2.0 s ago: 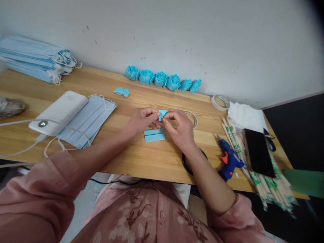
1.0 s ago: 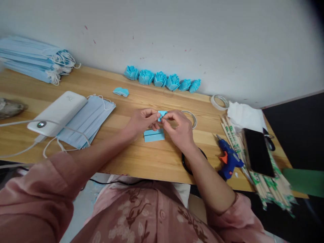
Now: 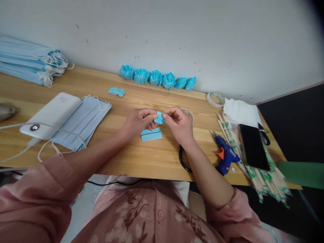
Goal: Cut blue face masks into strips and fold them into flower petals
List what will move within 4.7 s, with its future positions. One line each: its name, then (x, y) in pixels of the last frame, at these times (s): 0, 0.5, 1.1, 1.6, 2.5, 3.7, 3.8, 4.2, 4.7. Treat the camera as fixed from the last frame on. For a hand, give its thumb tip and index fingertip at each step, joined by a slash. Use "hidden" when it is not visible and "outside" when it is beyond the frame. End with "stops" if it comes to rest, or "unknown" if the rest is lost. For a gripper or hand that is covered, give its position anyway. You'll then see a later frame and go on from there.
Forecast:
folded blue mask petal: (159, 118) (158, 120) (159, 120) (158, 114) (157, 112) (161, 114) stops
left hand: (159, 115)/(158, 120) (159, 115)/(158, 121) (161, 116)/(159, 120) (157, 111)/(155, 116) (153, 110)/(152, 114) (158, 113)/(155, 115) (159, 114)/(155, 116) (160, 114)/(154, 117) (163, 117)/(154, 120)
right hand: (163, 115)/(163, 116) (160, 117)/(161, 116) (161, 116)/(161, 114) (162, 115)/(165, 107) (164, 114)/(163, 104) (159, 118)/(162, 101) (161, 117)/(165, 100) (163, 116)/(166, 99) (163, 114)/(165, 103)

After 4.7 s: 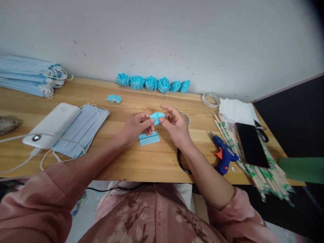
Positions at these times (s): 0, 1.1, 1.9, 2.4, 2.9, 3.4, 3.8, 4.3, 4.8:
folded blue mask petal: (157, 118) (159, 121) (157, 122) (159, 121) (153, 113) stops
small white tape piece: hidden hidden hidden hidden hidden hidden hidden (173, 132) (177, 127)
left hand: (159, 121)/(151, 124) (158, 122)/(152, 127) (154, 123)/(151, 125) (156, 125)/(152, 127) (150, 117)/(145, 120) stops
right hand: (158, 118)/(160, 107) (159, 120)/(156, 111) (158, 121)/(154, 112) (158, 123)/(155, 110) (193, 97)/(187, 92) (181, 133)/(178, 132) (175, 132)/(174, 134) (176, 131)/(175, 133) (180, 126)/(178, 130)

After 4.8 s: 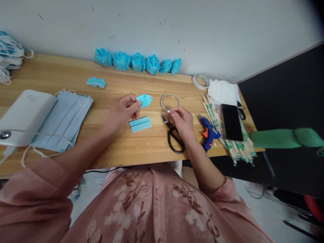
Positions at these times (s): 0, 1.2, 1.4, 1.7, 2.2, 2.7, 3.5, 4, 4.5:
folded blue mask petal: (145, 100) (145, 99) (148, 101) (146, 100) (149, 105) (149, 107) (149, 108) stops
small white tape piece: (169, 111) (139, 110) (142, 111) (145, 121) (151, 112) (151, 112) hidden hidden hidden
left hand: (141, 104)/(137, 107) (142, 102)/(138, 103) (143, 105)/(140, 106) (142, 103)/(140, 105) (146, 108)/(142, 110) (146, 109)/(142, 111) (148, 112)/(145, 113) (148, 113)/(145, 113) (150, 114)/(146, 114)
right hand: (171, 110)/(169, 115) (146, 114)/(148, 120) (139, 112)/(142, 118) (147, 122)/(149, 126) (154, 112)/(155, 113) (153, 111)/(155, 113) (154, 111)/(155, 113) (154, 111)/(155, 113) (151, 113)/(158, 112)

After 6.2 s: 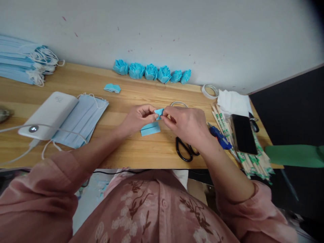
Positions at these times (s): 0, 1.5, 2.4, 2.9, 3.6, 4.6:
left hand: (160, 117)/(156, 117) (156, 111)/(150, 114) (157, 118)/(153, 119) (156, 116)/(155, 118) (159, 115)/(154, 118) (161, 117)/(154, 121)
right hand: (165, 114)/(166, 118) (164, 108)/(160, 99) (158, 118)/(155, 107) (156, 119)/(153, 106) (158, 114)/(158, 103) (159, 112)/(159, 101)

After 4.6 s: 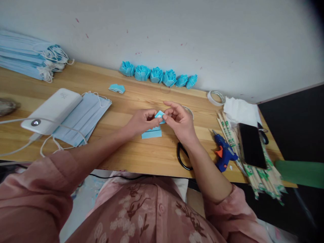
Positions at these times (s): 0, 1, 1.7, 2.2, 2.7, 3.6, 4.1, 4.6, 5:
folded blue mask petal: (160, 117) (159, 115) (160, 117) (163, 122) (163, 123) (159, 114) stops
small white tape piece: hidden hidden (183, 130) (172, 127) (170, 125) (164, 115) (161, 111) stops
left hand: (164, 120)/(156, 124) (160, 118)/(154, 122) (161, 120)/(156, 123) (166, 127)/(165, 127) (166, 127)/(161, 128) (162, 116)/(156, 121) stops
right hand: (161, 115)/(162, 103) (178, 135)/(178, 134) (184, 131)/(183, 134) (177, 130)/(171, 130) (183, 128)/(177, 119) (165, 117)/(166, 118) (163, 116)/(161, 114) stops

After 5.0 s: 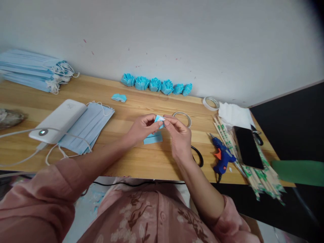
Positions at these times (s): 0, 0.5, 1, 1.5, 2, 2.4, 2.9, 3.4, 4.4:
folded blue mask petal: (159, 121) (158, 121) (159, 122) (161, 120) (164, 122) (162, 126) (165, 124) (164, 121) (168, 119)
left hand: (164, 123)/(157, 127) (162, 121)/(154, 128) (161, 122)/(156, 127) (160, 120)/(155, 127) (164, 124)/(159, 130) (162, 121)/(158, 124) (165, 125)/(160, 128) (163, 122)/(158, 126) (160, 114)/(156, 121)
right hand: (165, 122)/(162, 120) (163, 122)/(161, 121) (171, 121)/(164, 120) (170, 122)/(170, 121) (166, 123)/(170, 116) (168, 122)/(169, 116) (168, 121)/(170, 116) (167, 121)/(169, 114) (170, 123)/(173, 113)

